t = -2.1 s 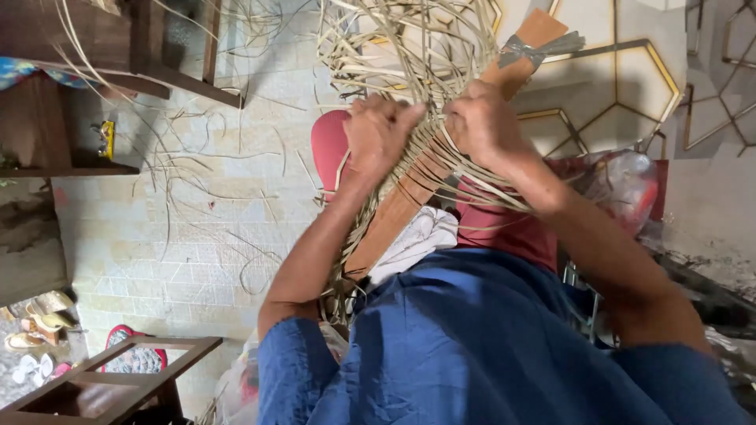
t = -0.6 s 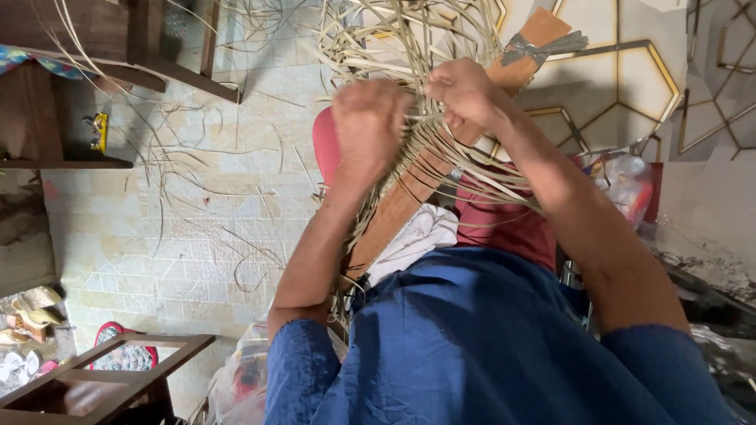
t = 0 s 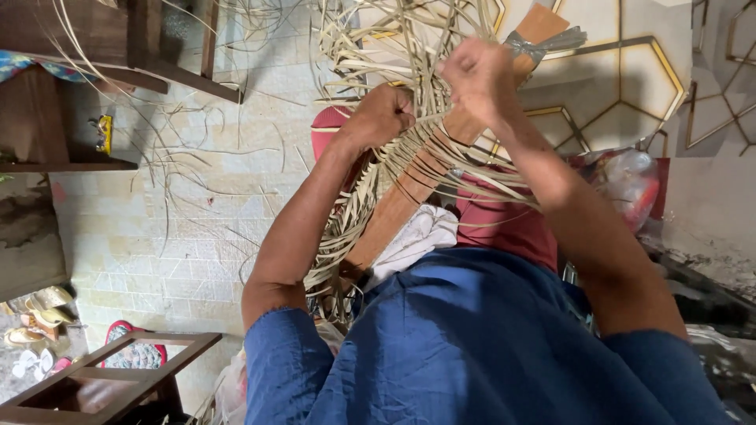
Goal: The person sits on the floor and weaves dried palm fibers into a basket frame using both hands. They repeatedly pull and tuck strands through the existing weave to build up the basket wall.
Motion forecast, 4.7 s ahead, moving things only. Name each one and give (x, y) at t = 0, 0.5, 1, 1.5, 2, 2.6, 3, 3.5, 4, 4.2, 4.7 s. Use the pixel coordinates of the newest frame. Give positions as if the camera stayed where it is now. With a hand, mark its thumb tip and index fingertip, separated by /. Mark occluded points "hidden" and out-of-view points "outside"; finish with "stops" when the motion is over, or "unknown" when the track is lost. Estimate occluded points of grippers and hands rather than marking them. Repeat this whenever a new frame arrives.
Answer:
left hand: (405, 122)/(411, 127) (413, 121)/(419, 123) (420, 124)/(417, 127) (420, 128)/(415, 128) (406, 122)/(411, 130) (422, 121)/(412, 124) (424, 116)/(423, 121) (419, 119)/(405, 120) (434, 114)/(420, 123) stops
right hand: (435, 62)/(444, 74) (416, 129)/(428, 137) (425, 145)/(436, 141) (433, 118)/(426, 120) (430, 110)/(431, 113) (433, 145)/(447, 140) (438, 137)/(437, 136) (442, 100)/(438, 97) (435, 119)/(453, 121) (441, 133)/(464, 141) (446, 120)/(449, 135)

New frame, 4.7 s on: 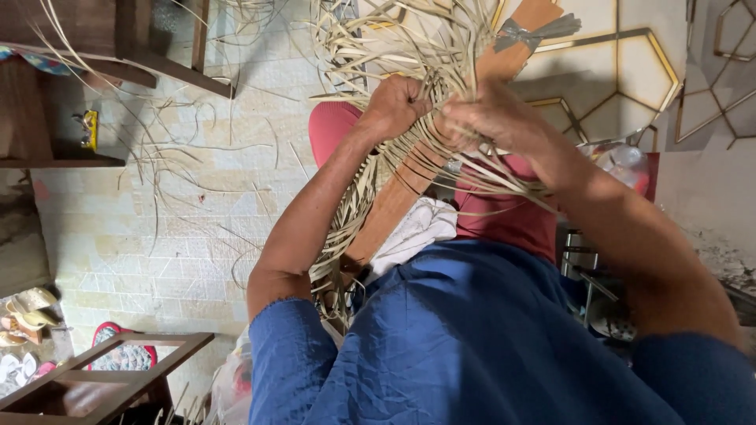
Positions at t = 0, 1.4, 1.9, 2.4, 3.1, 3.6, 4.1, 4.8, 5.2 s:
left hand: (430, 106)/(409, 111) (436, 103)/(413, 113) (438, 104)/(415, 109) (437, 108)/(425, 115) (445, 103)/(436, 108) (442, 106)/(444, 110) (442, 107)/(439, 114) (446, 106)/(440, 103) (434, 49)/(431, 52)
right hand: (446, 112)/(448, 126) (444, 113)/(446, 120) (447, 125)/(482, 130) (455, 85)/(451, 77) (443, 83)/(459, 76) (443, 105)/(458, 111) (523, 143)/(490, 109) (470, 169)/(486, 142) (462, 184)/(471, 188)

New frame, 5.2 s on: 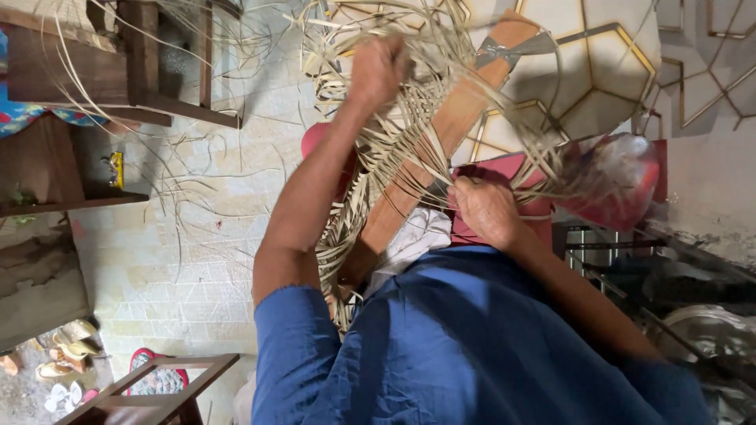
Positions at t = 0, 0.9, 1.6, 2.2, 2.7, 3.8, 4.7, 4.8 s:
left hand: (408, 66)/(406, 69) (417, 125)/(399, 131) (434, 107)/(434, 118) (131, 112)/(63, 136) (403, 117)/(389, 123) (386, 126)/(393, 138) (404, 124)/(401, 127) (405, 126)/(400, 129)
right hand: (451, 191)/(461, 194) (447, 112)/(432, 119) (432, 122)/(434, 123) (418, 115)/(415, 117) (397, 107)/(397, 91) (411, 104)/(411, 107) (408, 134)/(412, 135) (411, 117)/(411, 118)

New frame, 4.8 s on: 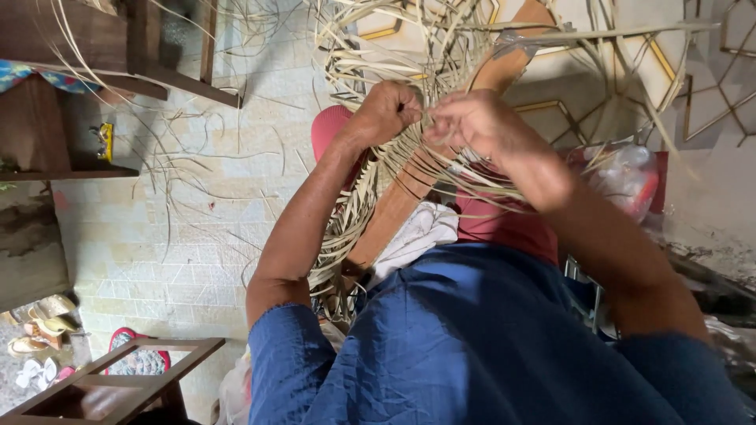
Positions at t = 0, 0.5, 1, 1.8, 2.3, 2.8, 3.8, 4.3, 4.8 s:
left hand: (422, 115)/(416, 118) (414, 112)/(405, 123) (423, 110)/(416, 123) (426, 110)/(420, 116) (424, 112)/(406, 115) (431, 106)/(409, 115) (433, 109)/(420, 116) (431, 109)/(424, 118) (441, 107)/(418, 112)
right hand: (432, 106)/(431, 107) (431, 90)/(431, 92) (428, 122)/(434, 119) (430, 122)/(436, 121) (438, 88)/(440, 86) (442, 117)/(469, 104) (455, 110)/(457, 111) (443, 91)/(450, 85) (457, 105)/(477, 117)

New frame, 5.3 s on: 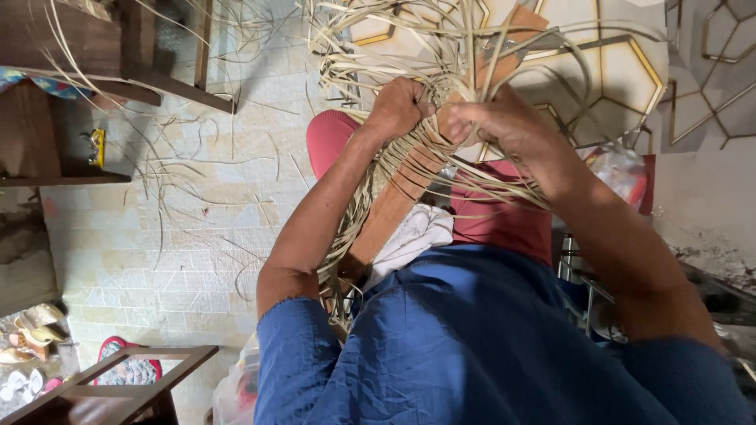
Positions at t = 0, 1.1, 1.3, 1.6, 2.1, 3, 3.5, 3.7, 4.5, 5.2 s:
woven palm fiber piece: (411, 137) (409, 138) (409, 137) (409, 141) (415, 136) (405, 131) (409, 138) (412, 135) (419, 167) (432, 169)
wooden slat clamp tied with gray band: (428, 159) (428, 159) (428, 159) (428, 159) (428, 159) (428, 159) (428, 159) (428, 159) (444, 169) (454, 176)
left hand: (435, 110)/(418, 116) (441, 101)/(427, 111) (438, 100)/(434, 109) (433, 107)/(426, 113) (439, 106)/(433, 104) outside (422, 108)/(394, 129) (423, 106)/(390, 126) (446, 137)/(405, 145) (448, 161)/(431, 172)
right hand: (450, 112)/(453, 126) (440, 95)/(449, 88) (438, 110)/(472, 119) (472, 112)/(464, 105) (709, 110)/(720, 73) (454, 184)/(461, 185) (462, 162)/(468, 156) (462, 147)/(481, 126) (475, 103)/(512, 72) (480, 126)/(508, 90)

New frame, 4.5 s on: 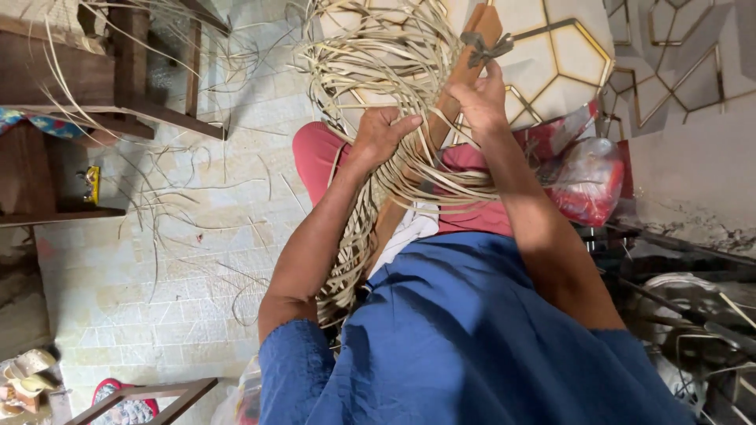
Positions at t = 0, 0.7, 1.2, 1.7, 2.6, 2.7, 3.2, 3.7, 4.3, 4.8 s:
woven palm fiber piece: (399, 151) (410, 146) (403, 146) (401, 138) (391, 135) (390, 134) (381, 134) (374, 134) (376, 133) (383, 134)
wooden slat clamp tied with gray band: (423, 151) (432, 153) (427, 152) (417, 151) (401, 153) stops
left hand: (421, 117)/(383, 128) (421, 130)/(409, 148) (426, 122)/(415, 120) (407, 116)/(391, 126) (392, 93)/(378, 114) (394, 98)/(389, 117) (406, 105)/(405, 101) (404, 105)/(406, 86) (176, 119)/(100, 156) (384, 113)/(375, 127)
right hand: (445, 86)/(477, 57) (451, 104)/(473, 70) (445, 104)/(486, 81) (430, 105)/(416, 101) (412, 117)/(414, 112) (412, 114)/(413, 109) (414, 111)/(412, 103) (414, 113)/(412, 106) (413, 96)/(406, 91) (373, 92)/(385, 105)

